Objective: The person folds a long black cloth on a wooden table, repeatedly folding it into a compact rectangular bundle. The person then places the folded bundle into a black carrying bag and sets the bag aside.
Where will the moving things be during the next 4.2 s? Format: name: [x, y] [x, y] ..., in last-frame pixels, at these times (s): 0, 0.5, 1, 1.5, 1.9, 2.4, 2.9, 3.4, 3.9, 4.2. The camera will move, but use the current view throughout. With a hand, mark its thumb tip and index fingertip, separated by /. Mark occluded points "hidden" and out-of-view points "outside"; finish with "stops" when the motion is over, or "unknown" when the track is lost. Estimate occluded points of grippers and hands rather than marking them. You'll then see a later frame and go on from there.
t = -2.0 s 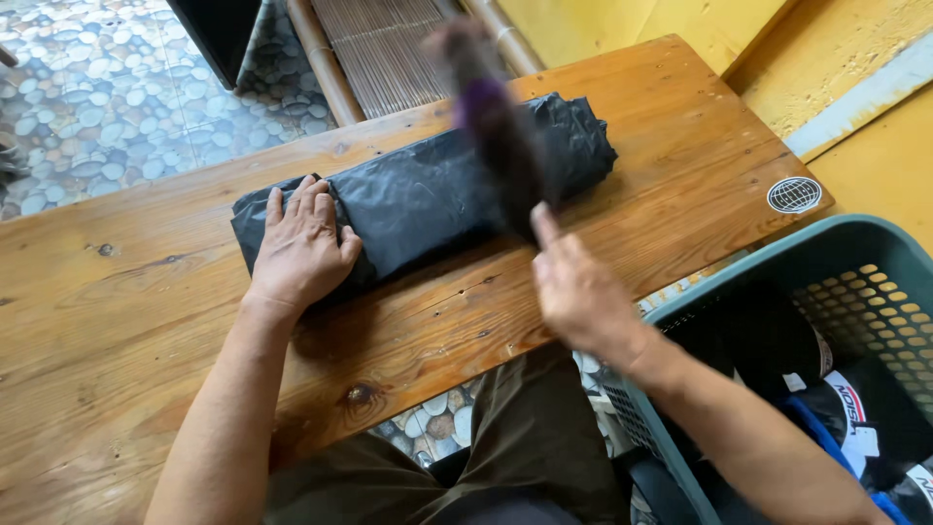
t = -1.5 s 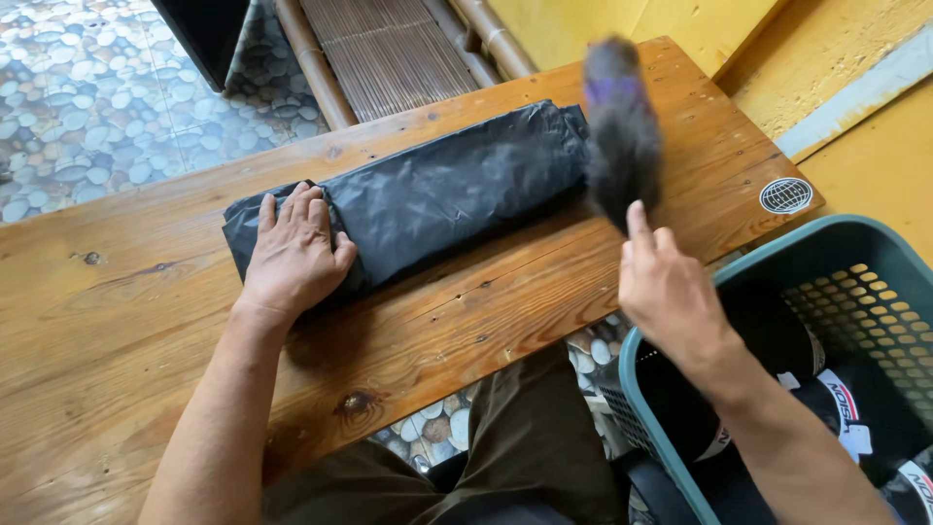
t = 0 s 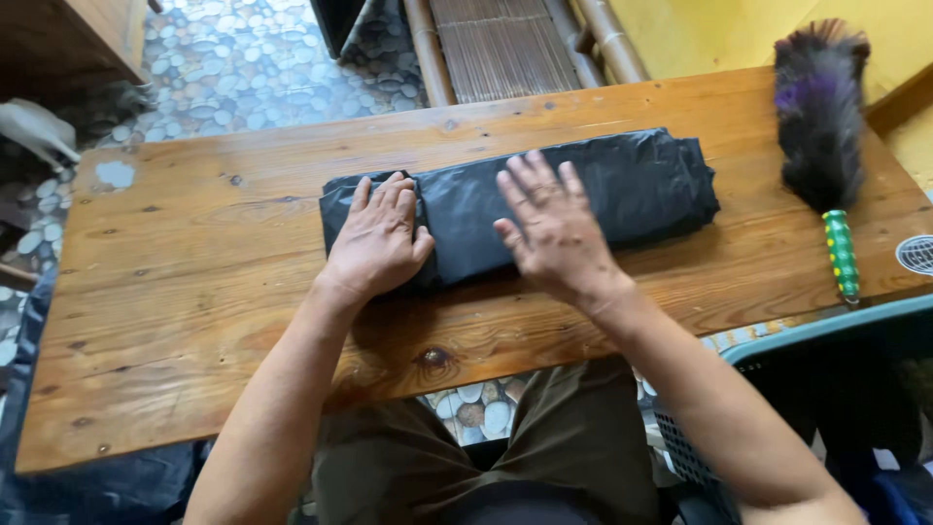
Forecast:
folded black cloth: [513, 209] [522, 210] [522, 212] [525, 209] [532, 208] [536, 212] [540, 209] [545, 213] [539, 209] [547, 213]
left hand: [426, 236]/[414, 204] [407, 205]/[413, 197] [385, 182]/[406, 174] [350, 213]/[327, 223] [356, 185]/[345, 197] [364, 192]/[354, 199] [365, 190]/[356, 196] [385, 260]/[371, 251] [427, 265]/[400, 255] [440, 280]/[421, 272]
right hand: [495, 222]/[499, 175] [406, 276]/[399, 231] [391, 266]/[394, 227] [388, 271]/[386, 233] [395, 271]/[390, 231] [390, 200]/[398, 184] [330, 138]/[364, 174] [350, 134]/[372, 179] [352, 112]/[377, 161] [354, 139]/[377, 179]

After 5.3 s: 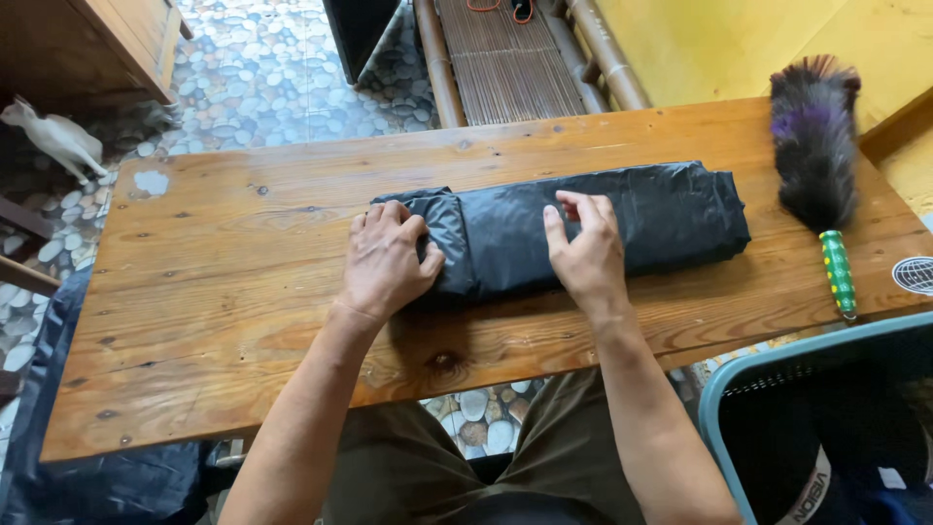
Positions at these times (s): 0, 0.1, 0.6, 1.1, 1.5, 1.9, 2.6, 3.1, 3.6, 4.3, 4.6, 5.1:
folded black cloth: [536, 233] [542, 235] [551, 230] [548, 237] [533, 228] [535, 226] [538, 231] [520, 255] [531, 255] [530, 264] stops
left hand: [433, 250]/[421, 238] [434, 252]/[421, 238] [436, 255]/[424, 233] [456, 242]/[453, 241] [460, 238]/[463, 226] [453, 239]/[455, 231] [458, 242]/[496, 227] [568, 232]/[594, 198] [650, 225]/[669, 194] [642, 244]/[665, 213] [642, 245]/[665, 215] [646, 247]/[657, 220]
right hand: [550, 211]/[560, 195] [567, 227]/[576, 211] [517, 285]/[526, 250] [718, 256]/[704, 255] [692, 213]/[691, 219] [683, 195]/[685, 205] [658, 211]/[669, 209] [658, 214]/[671, 216] [658, 211]/[669, 212] [669, 211]/[694, 205] [668, 209]/[695, 195] [663, 238]/[666, 187]

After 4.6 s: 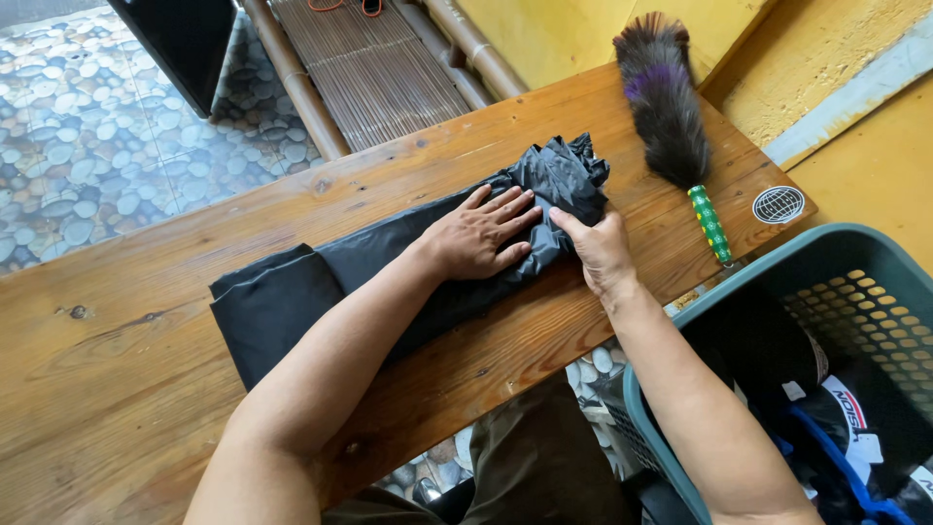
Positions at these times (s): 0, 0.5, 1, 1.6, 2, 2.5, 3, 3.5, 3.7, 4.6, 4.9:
left hand: [528, 250]/[543, 211] [532, 252]/[537, 218] [512, 199]/[504, 165] [528, 232]/[516, 200] [527, 233]/[514, 203] [523, 236]/[519, 195] [522, 233]/[514, 203] [507, 232]/[513, 205] [506, 231]/[514, 203] [500, 234]/[503, 201] [495, 232]/[502, 200]
right hand: [543, 207]/[565, 185] [545, 239]/[532, 189] [548, 247]/[518, 205] [533, 188]/[554, 163] [541, 195]/[533, 182] [526, 223]/[518, 199] [510, 258]/[518, 213] [524, 240]/[518, 201] [575, 209]/[573, 202] [525, 222]/[542, 219] [525, 230]/[548, 212]

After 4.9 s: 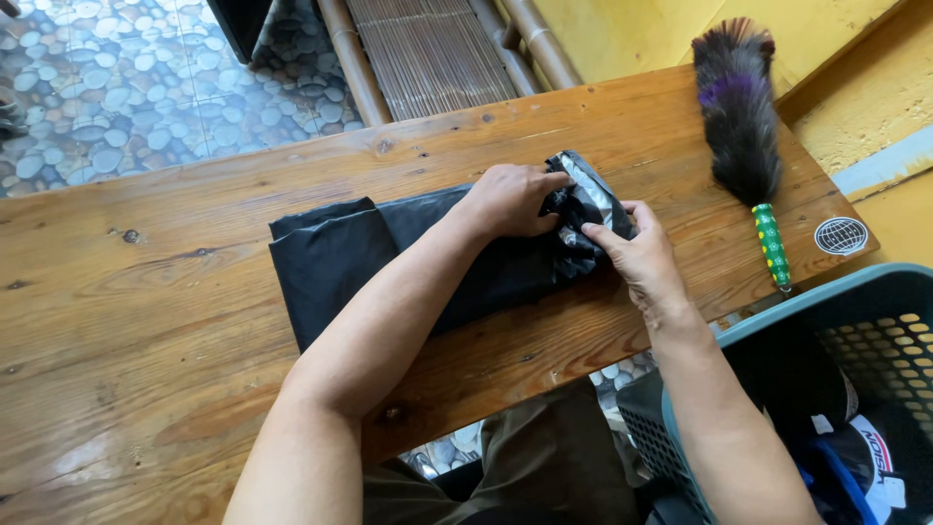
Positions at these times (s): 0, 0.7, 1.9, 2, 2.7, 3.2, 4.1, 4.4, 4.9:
folded black cloth: [474, 274] [456, 270] [428, 256] [429, 256] [419, 254] [408, 260] [403, 265] stops
left hand: [552, 220]/[564, 189] [526, 122]/[499, 147] [420, 50]/[437, 61] [401, 43]/[421, 52] [352, 29]/[385, 25] [369, 41]/[361, 101] [414, 197]/[409, 207] [410, 190]/[405, 197] [395, 193]/[393, 206]
right hand: [583, 223]/[607, 208] [581, 225]/[604, 197] [475, 265]/[468, 248] [479, 265]/[465, 245] [398, 298]/[455, 260] [399, 290]/[455, 259] [476, 296]/[461, 249] [455, 298]/[432, 258] [417, 318]/[411, 269]

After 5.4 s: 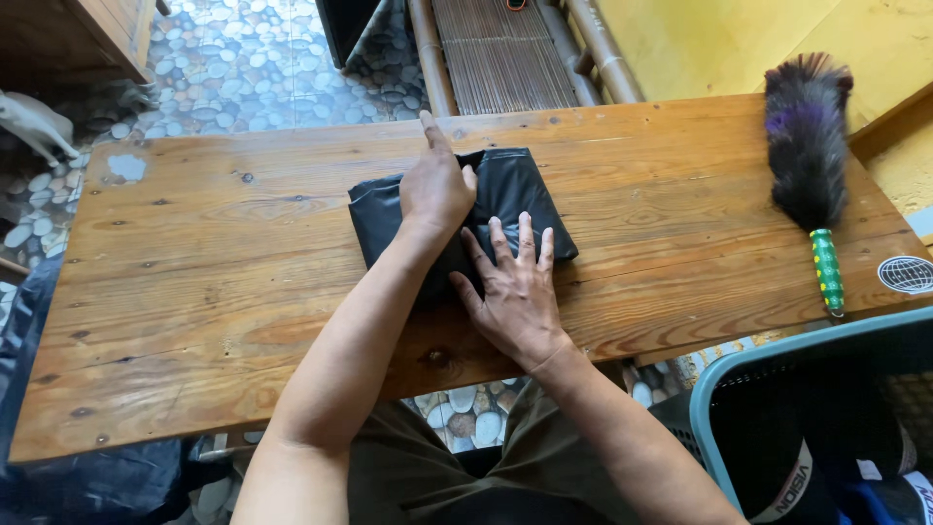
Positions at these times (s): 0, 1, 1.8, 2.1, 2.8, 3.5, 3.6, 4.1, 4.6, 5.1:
folded black cloth: [464, 226] [461, 225] [464, 227] [458, 227] [459, 228] [464, 227] [469, 230] [492, 233] stops
left hand: [469, 167]/[426, 123] [465, 161]/[454, 144] [485, 222]/[471, 195] [486, 233]/[471, 199] [487, 236]/[471, 202] [486, 235]/[473, 203] [489, 237]/[478, 207] [490, 222]/[499, 204] [495, 240]/[491, 225] [498, 272]/[490, 224]
right hand: [449, 278]/[463, 234] [449, 279]/[463, 234] [453, 282]/[483, 234] [503, 223]/[505, 223] [482, 205]/[491, 177] [479, 263]/[497, 203] [478, 258]/[498, 205] [473, 265]/[494, 226] [486, 265]/[501, 220] [486, 263]/[512, 210]

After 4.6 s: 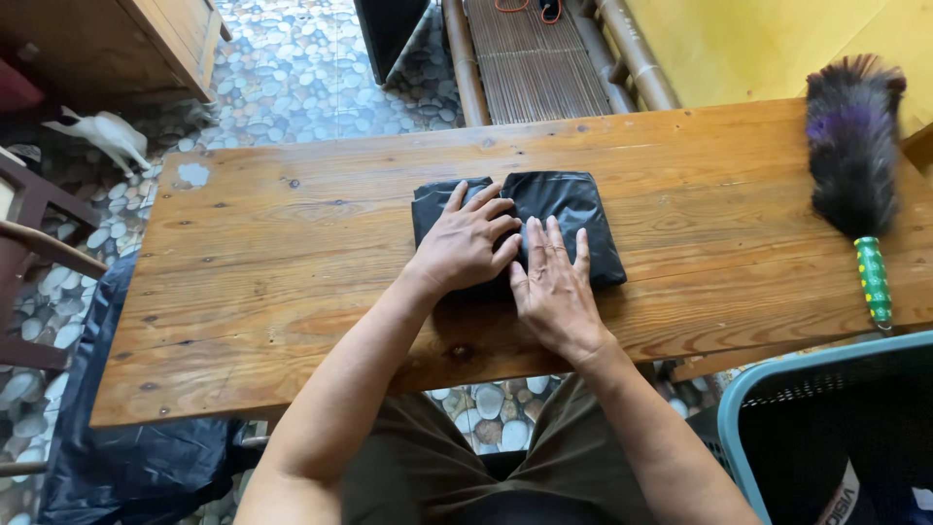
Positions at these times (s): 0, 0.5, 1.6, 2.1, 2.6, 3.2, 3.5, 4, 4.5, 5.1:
folded black cloth: [518, 233] [514, 230] [546, 213] [539, 216] [497, 221] [484, 225] [489, 222] [478, 231] [472, 260] [480, 284]
left hand: [519, 244]/[517, 230] [523, 275]/[516, 229] [557, 264]/[541, 213] [528, 233]/[535, 210] [508, 232]/[510, 175] [481, 185]/[438, 205] [483, 198]/[462, 208] [462, 229]/[450, 224] [460, 277]/[430, 273] [473, 297]/[428, 273]
right hand: [510, 267]/[526, 225] [508, 264]/[536, 215] [563, 234]/[605, 216] [559, 236]/[595, 229] [513, 270]/[539, 213] [513, 274]/[501, 224] [517, 280]/[479, 235] [507, 284]/[524, 239] [489, 316]/[513, 268] [505, 308]/[532, 247]

